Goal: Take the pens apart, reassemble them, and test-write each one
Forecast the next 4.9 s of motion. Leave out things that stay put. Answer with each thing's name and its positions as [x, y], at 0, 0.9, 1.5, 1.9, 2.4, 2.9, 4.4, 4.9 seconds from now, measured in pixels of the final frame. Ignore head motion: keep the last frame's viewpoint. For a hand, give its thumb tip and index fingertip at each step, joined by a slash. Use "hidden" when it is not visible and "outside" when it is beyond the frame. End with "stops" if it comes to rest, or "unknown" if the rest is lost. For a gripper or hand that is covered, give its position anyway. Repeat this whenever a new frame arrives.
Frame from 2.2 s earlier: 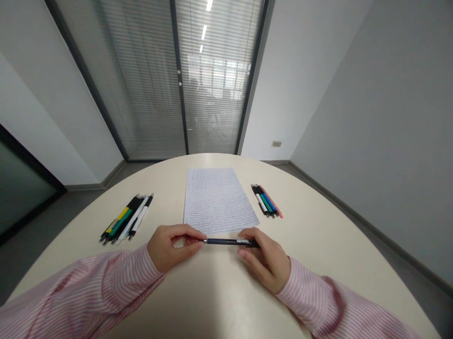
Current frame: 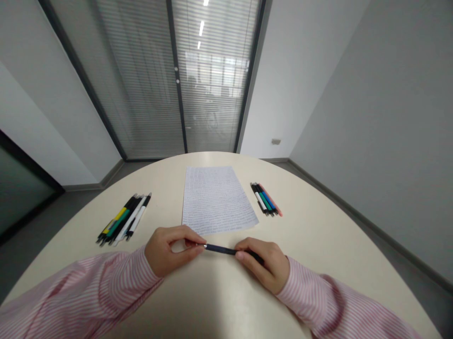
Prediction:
dark navy pen: [229, 251] [271, 210] [272, 219] [258, 212] [269, 222] [264, 219] [273, 216] [276, 214]
left hand: [200, 247]/[203, 244] [200, 248]/[208, 243] [199, 249]/[207, 245] [198, 245]/[204, 245] [200, 245]/[206, 238] [200, 243]/[211, 237] stops
right hand: [239, 254]/[236, 257] [284, 185]/[268, 196] [279, 188]/[273, 211] [259, 192]/[238, 211] [244, 213]/[242, 210] [237, 220]/[247, 229] [243, 212]/[252, 220] [272, 194]/[268, 196]

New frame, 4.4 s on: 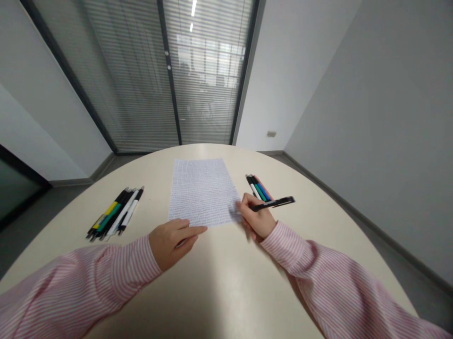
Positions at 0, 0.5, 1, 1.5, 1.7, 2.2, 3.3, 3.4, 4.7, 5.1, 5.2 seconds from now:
dark navy pen: [266, 205] [269, 204] [259, 218] [294, 194] [301, 188] [279, 184] [268, 188] stops
white pen with black grip: [131, 211] [131, 211] [131, 211] [131, 211] [131, 211] [131, 211] [131, 211] [131, 211] hidden [140, 199] [143, 200]
left hand: [194, 234]/[206, 228] [191, 234]/[204, 229] [192, 235]/[204, 230] [191, 235]/[204, 229] [192, 236]/[204, 230] [191, 236]/[204, 230] [201, 268]/[196, 278] [204, 280]/[195, 294] [141, 199]/[138, 199] [142, 201]/[140, 194] [145, 202]/[144, 191]
right hand: [237, 203]/[246, 211] [266, 184]/[261, 186] [278, 184]/[272, 209] [309, 166]/[291, 173] [318, 166]/[303, 168] [286, 187]/[286, 185] [216, 282]/[228, 294] [209, 296]/[221, 302] stops

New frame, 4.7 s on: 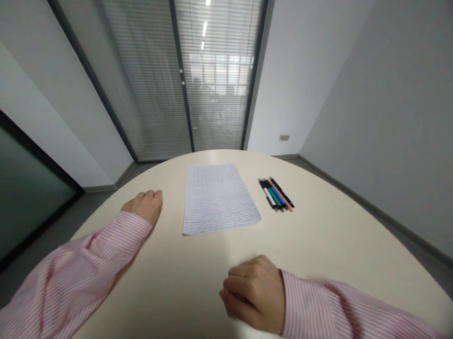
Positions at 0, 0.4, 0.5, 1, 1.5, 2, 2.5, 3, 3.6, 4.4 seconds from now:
white pen with black grip: hidden [159, 202] [162, 202] [203, 215] [233, 221] stops
metal pen tip cone: hidden hidden hidden [171, 199] hidden hidden hidden hidden [207, 219] [207, 221]
left hand: [161, 200]/[158, 201] [161, 203]/[159, 197] [164, 204]/[163, 194] [194, 212]/[190, 207] [210, 218]/[208, 210] [210, 219]/[209, 217] [211, 223]/[208, 220] [204, 221]/[203, 236] [209, 225]/[207, 219] [208, 227]/[206, 223]
right hand: [225, 295]/[240, 303] [225, 296]/[241, 303] [225, 297]/[240, 302] [242, 229]/[238, 221] [251, 215]/[249, 220] [252, 215]/[248, 211] [253, 211]/[247, 214] stops

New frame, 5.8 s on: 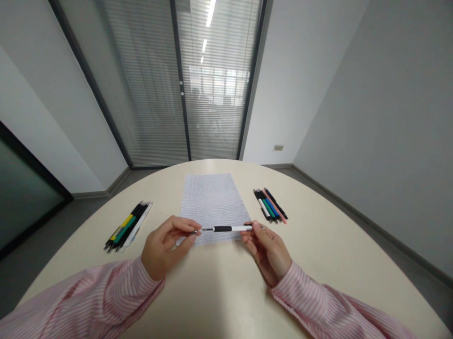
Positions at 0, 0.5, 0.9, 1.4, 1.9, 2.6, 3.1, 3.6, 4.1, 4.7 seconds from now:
white pen with black grip: [238, 228] [239, 227] [239, 227] [233, 235] [241, 241] [254, 244] [266, 237] [263, 239] [256, 242] [259, 234]
metal pen tip cone: [196, 232] [198, 243] stops
thin ink refill: [207, 229] [210, 227] [210, 228] [211, 241] [212, 256] [218, 252] [228, 233] [226, 238] [218, 249] [209, 252]
left hand: [194, 236]/[190, 234] [194, 245]/[201, 244] [197, 244]/[203, 237] [200, 244]/[203, 246] [203, 263]/[198, 273] [203, 254]/[211, 253] [202, 248]/[197, 254] [208, 252]/[205, 254] [208, 250]/[210, 250] [206, 290]/[219, 286]
right hand: [253, 222]/[246, 224] [255, 222]/[248, 223] [255, 222]/[248, 224] [248, 228]/[240, 229] [244, 235]/[242, 237] [248, 245]/[245, 245] [260, 238]/[255, 233] [257, 239]/[251, 235] [249, 242]/[244, 240] [249, 232]/[248, 227]

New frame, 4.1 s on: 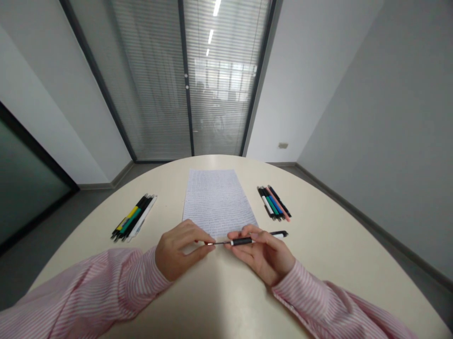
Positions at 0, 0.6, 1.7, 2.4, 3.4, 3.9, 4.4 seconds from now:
white pen with black grip: [258, 238] [261, 231] [256, 238] [233, 249] [233, 248] stops
thin ink refill: [220, 243] [212, 245] [216, 246] [217, 255] stops
left hand: [211, 244]/[213, 244] [208, 281]/[221, 278] [215, 285]/[224, 283] [217, 307]/[224, 305] outside [213, 338]/[189, 338] [221, 330]/[193, 333]
right hand: [251, 238]/[247, 236] [252, 228]/[250, 224] [248, 239]/[246, 231] [237, 254]/[220, 238] unknown

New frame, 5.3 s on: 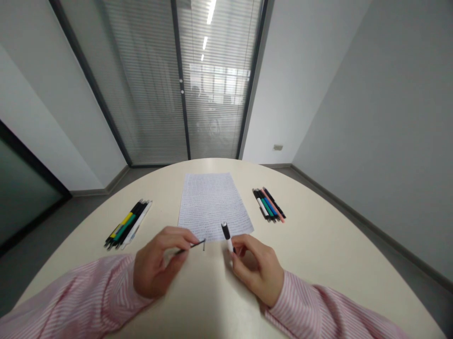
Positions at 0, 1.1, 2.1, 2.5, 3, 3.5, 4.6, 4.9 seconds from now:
white pen with black grip: [230, 246] [223, 250] [222, 254] [225, 249] [226, 245] [226, 247] [226, 245] [230, 243]
metal pen tip cone: [199, 241] [199, 241] [199, 241] [199, 241] [199, 241] [199, 241] [199, 241] [195, 225]
small pen spring: [204, 246] [204, 246] [204, 246] [204, 246] [206, 243] [197, 225] hidden hidden
thin ink refill: [190, 248] [176, 222] [200, 242] [204, 234] [206, 228] [204, 231] [205, 228] [206, 227]
left hand: [183, 249]/[191, 247] [172, 221]/[175, 219] [192, 240]/[196, 241] [196, 238]/[199, 223] [203, 241]/[205, 240] [191, 220]/[188, 218] [196, 241]/[202, 231] [195, 229]/[195, 226]
right hand: [236, 254]/[230, 250] [235, 261]/[228, 260] [234, 263]/[227, 260] [236, 259]/[228, 258] [237, 259]/[230, 254] [238, 259]/[230, 257] [239, 256]/[230, 253] [241, 254]/[233, 252]

